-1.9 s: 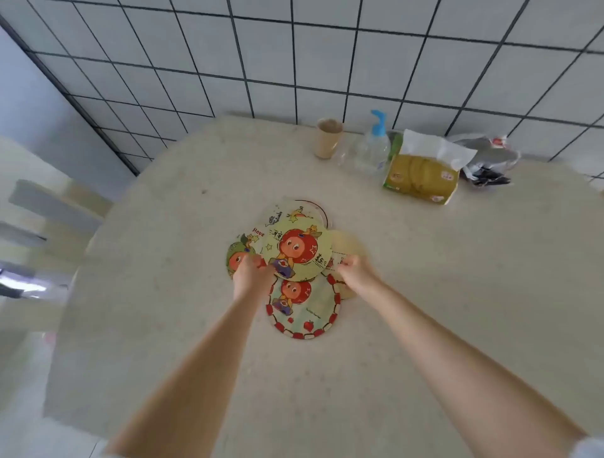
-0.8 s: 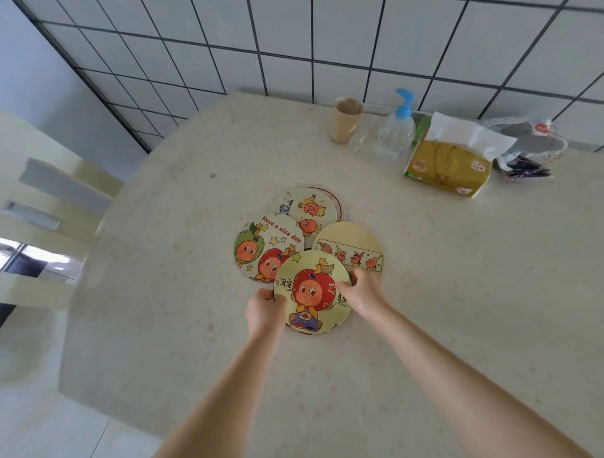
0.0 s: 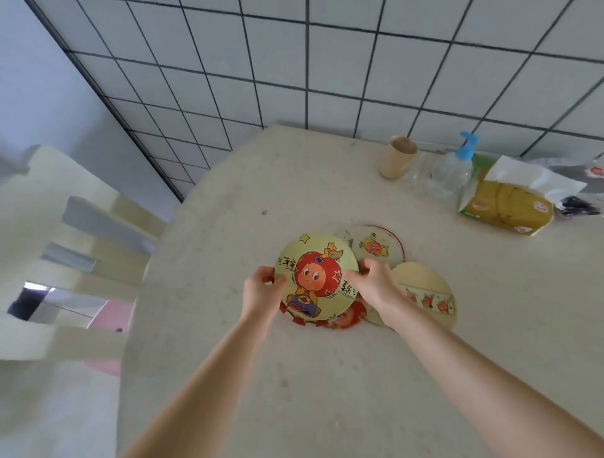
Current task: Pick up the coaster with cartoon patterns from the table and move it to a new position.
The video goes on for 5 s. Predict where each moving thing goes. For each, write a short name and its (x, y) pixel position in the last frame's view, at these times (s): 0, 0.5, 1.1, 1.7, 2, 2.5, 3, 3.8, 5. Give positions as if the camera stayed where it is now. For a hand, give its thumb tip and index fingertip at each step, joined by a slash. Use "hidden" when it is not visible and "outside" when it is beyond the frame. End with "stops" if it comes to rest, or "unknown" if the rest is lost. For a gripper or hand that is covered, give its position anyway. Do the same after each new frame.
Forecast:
yellow-green coaster with red apple character: (316, 277) (274, 210) (276, 210) (246, 300) (231, 320) stops
coaster with red checkered rim: (314, 287) (269, 215) stops
"Have a nice day" coaster: (338, 304) (338, 304) (338, 304) (338, 304) (338, 304) (338, 304) (340, 295) (425, 306) (296, 435)
left hand: (283, 277)/(284, 274) (248, 197)/(250, 195) (249, 195)/(252, 192) (212, 297)/(215, 291) (193, 320)/(199, 312) (252, 299)/(257, 286) (315, 285)/(306, 266) (397, 298)/(401, 304) (262, 435)/(269, 431)
right hand: (343, 269)/(347, 272) (294, 220)/(294, 221) (294, 222)/(294, 221) (277, 302)/(271, 298) (262, 321)/(262, 312) (343, 327)/(345, 318) (374, 306)/(366, 302) (462, 312)/(457, 309) outside

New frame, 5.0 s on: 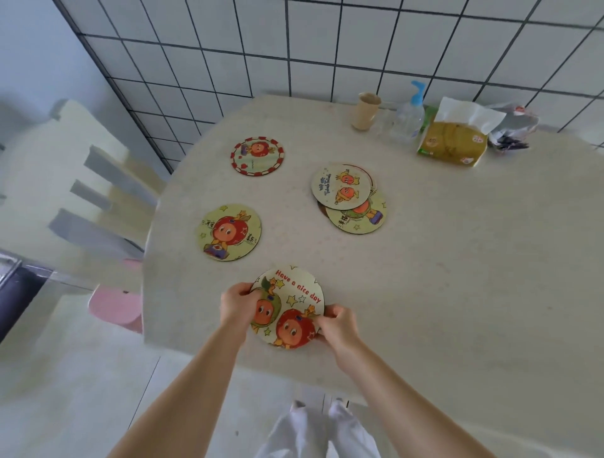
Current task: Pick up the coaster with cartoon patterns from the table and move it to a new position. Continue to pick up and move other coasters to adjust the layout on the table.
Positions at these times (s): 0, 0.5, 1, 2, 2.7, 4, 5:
"Have a nice day" coaster: (287, 307) (287, 311) (368, 339) (383, 341) stops
pale "Twinkle Twinkle" coaster: (342, 186) (342, 186) (342, 186) (342, 186) (342, 186) (351, 207) (460, 303)
yellow-green coaster with green apple character: (358, 208) (358, 208) (358, 208) (358, 208) (358, 208) (357, 212) (480, 321)
left hand: (260, 296)/(265, 292) (258, 298)/(263, 296) (338, 332)/(336, 327) (348, 335)/(349, 326) (323, 210)/(323, 203) (333, 214)/(334, 214) (454, 316)/(454, 311)
right hand: (313, 323)/(311, 316) (316, 329)/(313, 325) (406, 337)/(399, 329) (431, 310)/(423, 306) (387, 200)/(379, 202) (379, 191)/(381, 194) (514, 293)/(517, 298)

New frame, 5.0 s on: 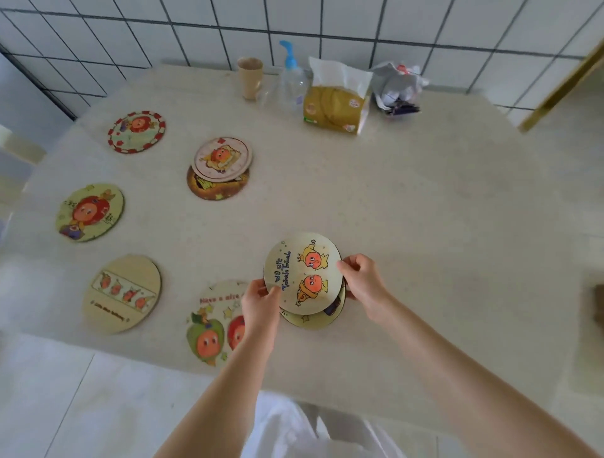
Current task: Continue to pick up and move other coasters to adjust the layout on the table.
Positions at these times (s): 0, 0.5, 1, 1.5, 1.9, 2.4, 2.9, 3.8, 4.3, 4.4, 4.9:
pale "Twinkle Twinkle" coaster: (304, 274) (335, 325) (346, 329) (425, 352) (429, 357) (424, 353) stops
yellow-green coaster with green apple character: (311, 291) (342, 342) (336, 337) (330, 330) stops
pink coaster with toast character: (223, 159) (223, 159) (223, 159) (223, 159) (223, 159) (223, 159) (223, 159) (218, 156) (215, 169) stops
left hand: (276, 286)/(277, 282) (308, 339)/(309, 334) (317, 341)/(316, 332) (398, 357)/(409, 347) (406, 360)/(409, 351) (369, 321)/(371, 308) (235, 228)/(237, 218) (192, 158)/(186, 157) (189, 171)/(186, 169) stops
right hand: (338, 261)/(338, 266) (379, 323)/(379, 328) (391, 331)/(392, 335) (476, 379)/(476, 370) (486, 394)/(482, 384) (452, 314)/(444, 312) (306, 216)/(302, 219) (238, 150)/(237, 149) (244, 166)/(238, 168) (243, 166)/(237, 163) (246, 167)/(245, 169)

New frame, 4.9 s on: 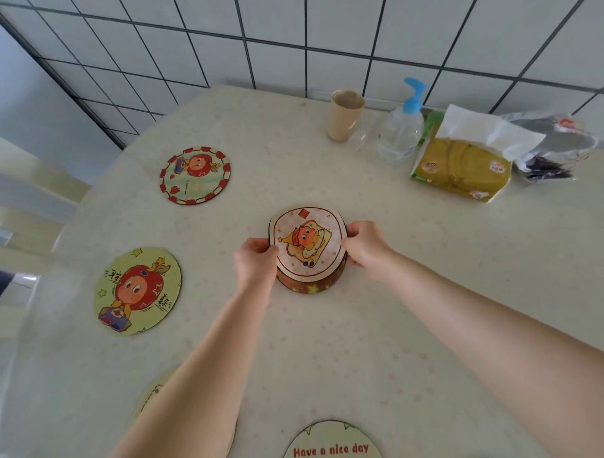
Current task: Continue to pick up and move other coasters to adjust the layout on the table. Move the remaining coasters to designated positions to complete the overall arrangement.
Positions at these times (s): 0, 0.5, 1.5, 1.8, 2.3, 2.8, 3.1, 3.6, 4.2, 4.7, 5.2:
pink coaster with toast character: (308, 241) (386, 302) outside outside outside outside outside outside outside outside outside
brown cartoon coaster: (310, 260) (390, 321) outside outside outside outside outside outside outside outside outside
left hand: (274, 246)/(273, 240) (353, 314)/(349, 309) outside outside outside outside outside/(595, 255) outside outside outside/(602, 258) outside
right hand: (352, 249)/(344, 246) (439, 310)/(426, 305) outside outside outside outside outside outside outside outside outside

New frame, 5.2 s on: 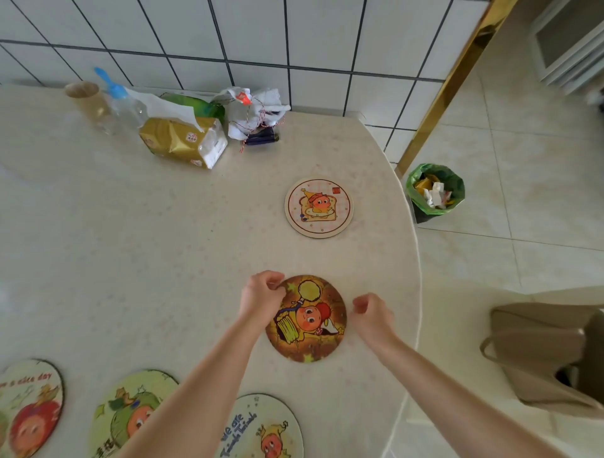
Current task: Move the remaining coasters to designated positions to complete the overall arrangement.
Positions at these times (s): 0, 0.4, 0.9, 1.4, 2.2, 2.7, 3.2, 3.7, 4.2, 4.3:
pale "Twinkle Twinkle" coaster: (260, 439) (260, 439) (260, 439) (260, 439) (273, 426) (276, 433) (275, 427) (275, 431) (274, 436) (272, 437)
yellow-green coaster with green apple character: (137, 418) (137, 418) (137, 418) (137, 418) (137, 418) (143, 423) (142, 426) (144, 431) (143, 439) (141, 438)
left hand: (278, 287)/(282, 274) (274, 300)/(273, 284) (276, 321)/(275, 313) (248, 337)/(250, 323) outside/(77, 448) outside/(96, 440) outside/(90, 433) (90, 444)/(103, 407) (89, 455)/(95, 421) (87, 457)/(91, 417)
right hand: (354, 314)/(354, 303) (339, 325)/(342, 317) (348, 294)/(341, 282) (351, 298)/(346, 289) (279, 414)/(280, 396) (305, 446)/(297, 429) outside/(301, 444) (313, 450)/(305, 428) (319, 452)/(315, 448) (323, 445)/(321, 433)

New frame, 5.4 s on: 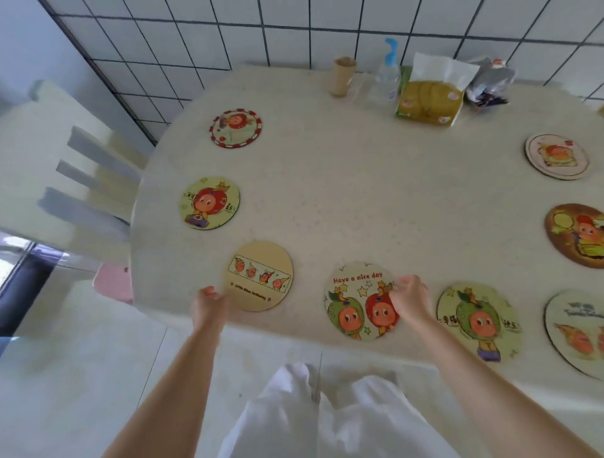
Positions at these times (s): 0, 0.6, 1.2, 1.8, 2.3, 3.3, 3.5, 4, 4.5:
"Have a nice day" coaster: (363, 301) (360, 298) (350, 296) (348, 291) (348, 291) (348, 291) (348, 291) hidden hidden
left hand: (223, 300)/(213, 291) (232, 298)/(232, 292) (233, 306)/(230, 297) (213, 302)/(211, 286) (184, 245)/(187, 236) (179, 196)/(186, 188) (181, 194)/(185, 187) (183, 178)/(188, 174) (205, 127)/(206, 122)
right hand: (395, 296)/(398, 286) (397, 314)/(393, 298) (384, 302)/(385, 294) (389, 296)/(392, 284) (310, 238)/(307, 233) (229, 201)/(224, 198) (233, 190)/(226, 185) (254, 177)/(249, 176) (260, 128)/(264, 131)

